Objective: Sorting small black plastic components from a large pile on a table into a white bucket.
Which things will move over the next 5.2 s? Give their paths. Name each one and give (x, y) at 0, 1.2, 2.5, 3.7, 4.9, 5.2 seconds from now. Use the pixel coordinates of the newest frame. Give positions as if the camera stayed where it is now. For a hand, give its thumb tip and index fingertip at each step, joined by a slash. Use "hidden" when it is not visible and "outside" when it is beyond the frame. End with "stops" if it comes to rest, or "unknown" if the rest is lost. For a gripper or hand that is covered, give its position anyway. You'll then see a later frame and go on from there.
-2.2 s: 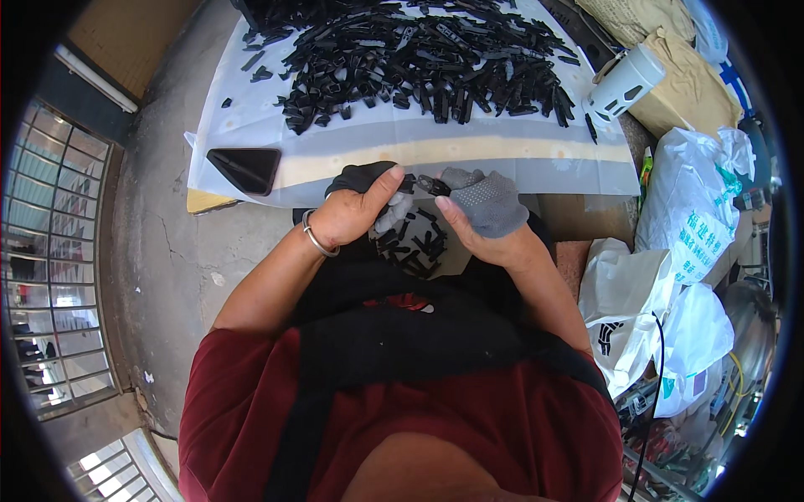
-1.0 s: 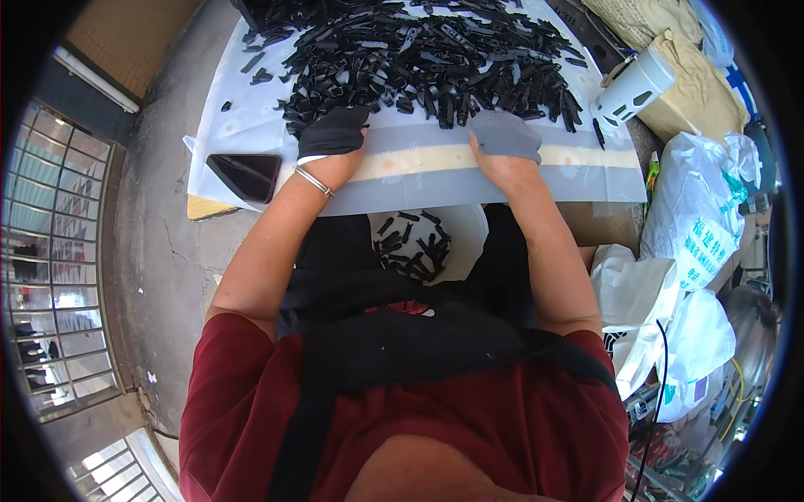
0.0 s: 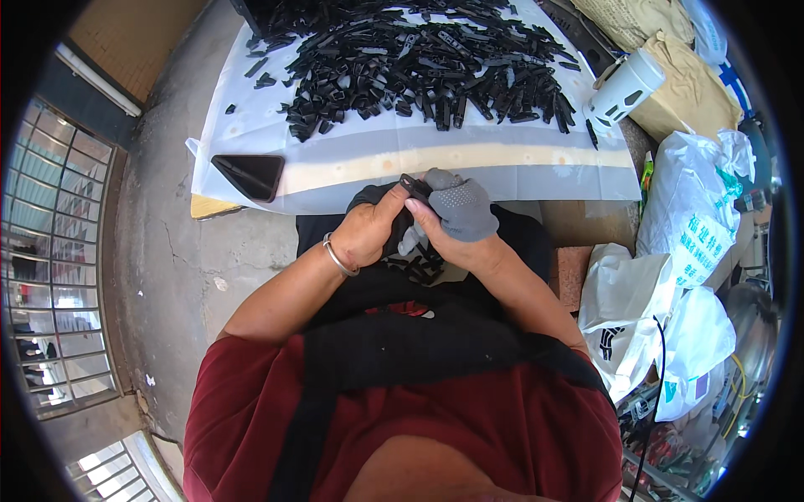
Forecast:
black plastic clip: (415, 188) (410, 206) hidden hidden hidden hidden
black plastic clip: hidden hidden (412, 179) (420, 209) (406, 221) hidden
left hand: (403, 200)/(405, 184) (409, 172)/(394, 174) (404, 177)/(417, 168) (408, 205)/(412, 212) (402, 193)/(395, 202) (389, 188)/(400, 184)
right hand: (414, 203)/(420, 186) (426, 207)/(429, 190) (415, 190)/(413, 170) (409, 226)/(419, 209) (427, 211)/(431, 198) (443, 128)/(444, 119)

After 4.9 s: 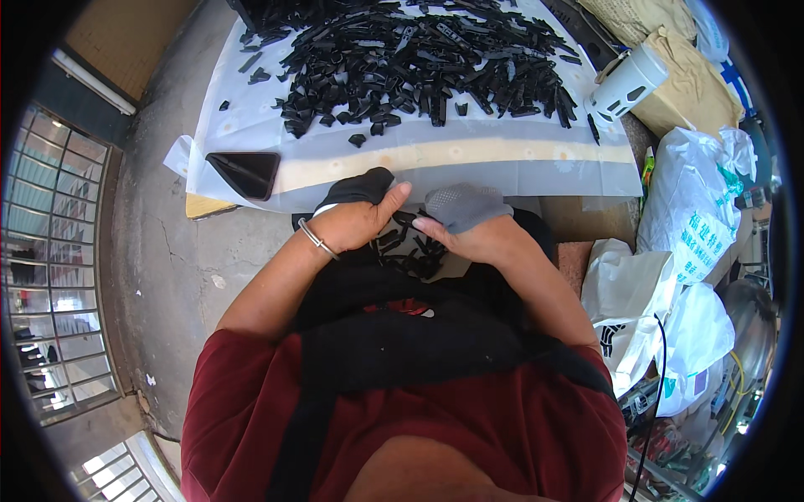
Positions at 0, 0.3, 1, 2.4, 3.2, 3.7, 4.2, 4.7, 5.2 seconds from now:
black plastic clip: hidden hidden (456, 129) (402, 204) (426, 194) hidden hidden hidden hidden
black plastic clip: hidden hidden hidden (466, 132) (466, 132) (466, 132) (466, 132) (460, 122) (398, 203)
left hand: (400, 189)/(393, 199) (387, 185)/(397, 180) (399, 186)/(406, 177) (403, 209)/(403, 155) (386, 177)/(396, 188) (401, 192)/(402, 205) (341, 155)/(326, 149) (344, 142)/(354, 128) (384, 209)/(406, 192)
right hand: (426, 208)/(430, 194) (442, 122)/(442, 113) (470, 138)/(469, 123) (410, 219)/(408, 195) (425, 214)/(432, 192) (417, 221)/(419, 206) (436, 184)/(453, 167) (466, 136)/(469, 125) (405, 213)/(407, 188)

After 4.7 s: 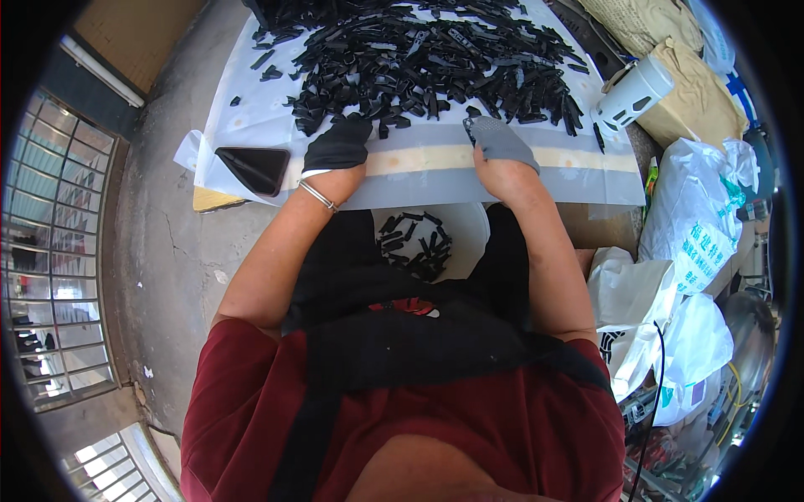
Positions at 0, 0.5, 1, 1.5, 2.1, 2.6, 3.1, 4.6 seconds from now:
black plastic clip: (470, 128) (408, 203) (418, 193) (420, 194) hidden hidden hidden hidden
black plastic clip: hidden hidden hidden hidden hidden (463, 140) (433, 136) (422, 207)
left hand: (356, 143)/(366, 129) (393, 210)/(415, 193) (399, 178)/(404, 185) (402, 173)/(406, 187) (390, 125)/(389, 103) (367, 128)/(375, 114) (356, 126)/(356, 116) (419, 194)/(416, 203)
right hand: (475, 142)/(478, 131) (414, 213)/(416, 189) (418, 208)/(426, 186) (432, 214)/(435, 203) (528, 97)/(533, 90) (484, 132)/(479, 123) (447, 154)/(447, 134) (422, 221)/(426, 209)

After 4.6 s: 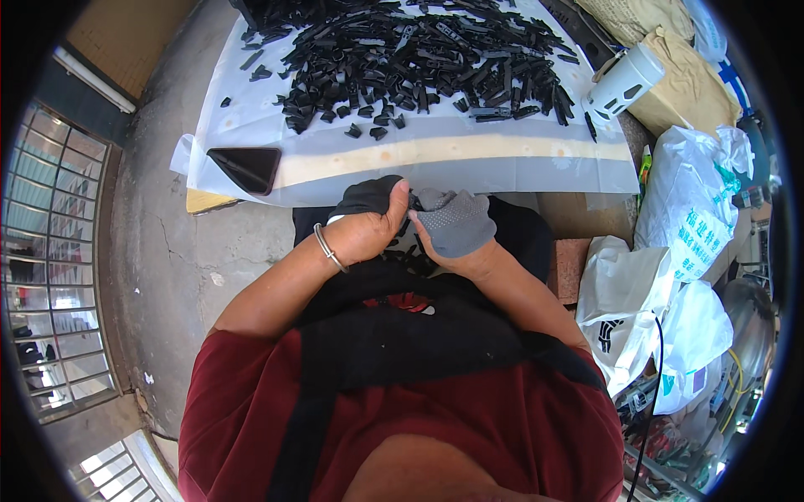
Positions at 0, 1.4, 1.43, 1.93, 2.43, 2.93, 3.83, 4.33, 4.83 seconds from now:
black plastic clip: hidden (452, 134) (438, 149) (407, 186) (412, 193) hidden hidden hidden hidden
black plastic clip: hidden (460, 125) (460, 125) (460, 125) (460, 125) (444, 144) (409, 185) (416, 185) hidden
left hand: (409, 188)/(407, 197) (390, 188)/(405, 176) (393, 191)/(407, 178) (398, 193)/(404, 178) (400, 181)/(398, 182) (380, 127)/(374, 118) (397, 196)/(401, 172) (396, 159)/(403, 177) (401, 172)/(390, 175)
right hand: (413, 215)/(417, 203) (461, 154)/(460, 144) (450, 167)/(449, 153) (409, 201)/(414, 184) (418, 212)/(421, 198) (448, 132)/(459, 129) (415, 199)/(417, 180) (426, 203)/(434, 194) (435, 194)/(436, 178)

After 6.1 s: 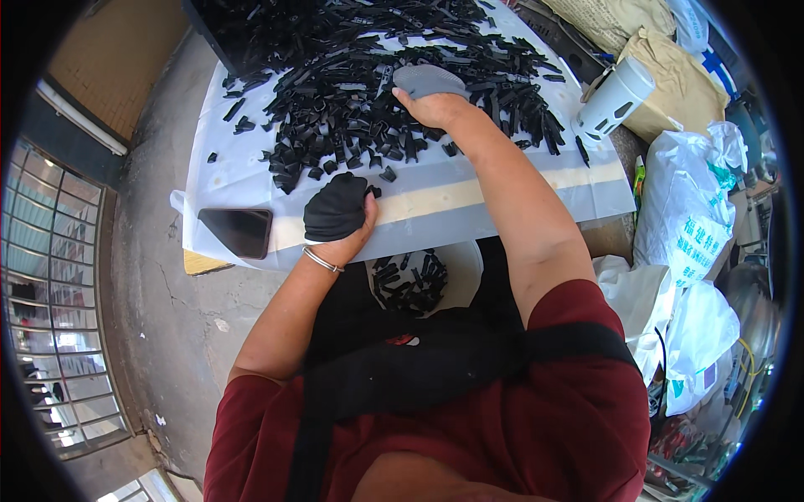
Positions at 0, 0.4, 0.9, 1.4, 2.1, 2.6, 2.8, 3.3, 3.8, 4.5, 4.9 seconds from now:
black plastic clip: hidden hidden (408, 261) (426, 228) (417, 253) (414, 260) hidden hidden hidden hidden hidden
left hand: (371, 192)/(365, 191) (369, 197)/(364, 195) (399, 257)/(392, 247) (381, 227)/(403, 233) (395, 237)/(400, 247) (406, 252)/(398, 259) (364, 212)/(347, 209) (347, 184)/(345, 169) (409, 256)/(402, 221) (386, 229)/(393, 232) (407, 247)/(398, 253)
right hand: (399, 87)/(404, 75) (425, 128)/(434, 119) (417, 267)/(410, 242) (423, 253)/(426, 244) (431, 271)/(440, 254) (416, 277)/(420, 263) (453, 217)/(454, 206) (469, 163)/(467, 149) (415, 272)/(417, 242) (426, 262)/(428, 246) (414, 273)/(419, 254)

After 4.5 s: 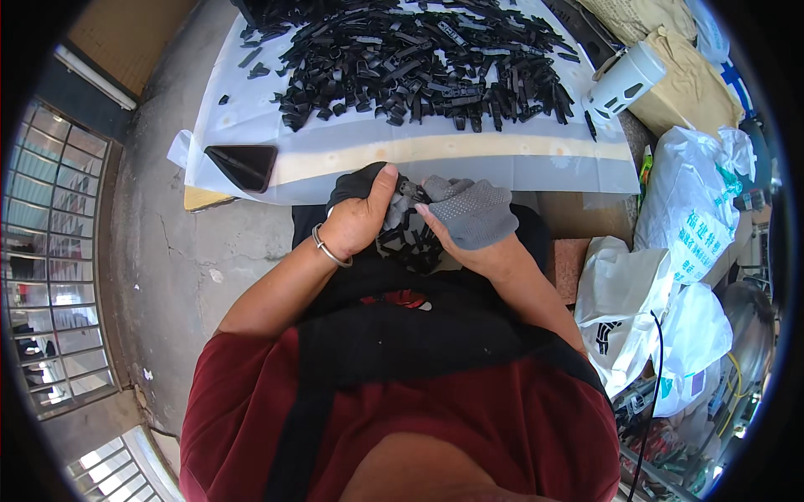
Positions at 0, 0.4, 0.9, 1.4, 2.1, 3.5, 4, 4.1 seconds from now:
left hand: (392, 168)/(398, 177) (410, 190)/(400, 199) (384, 118)/(390, 116) (384, 142)/(379, 132) (392, 166)/(399, 175) (370, 124)/(373, 110) (375, 148)/(377, 134) (379, 149)/(380, 135)
right hand: (427, 206)/(431, 191) (414, 218)/(421, 201) (470, 108)/(464, 101) (461, 142)/(464, 130) (419, 199)/(426, 188) (456, 111)/(451, 108) (461, 106)/(460, 96) (462, 102)/(461, 90)

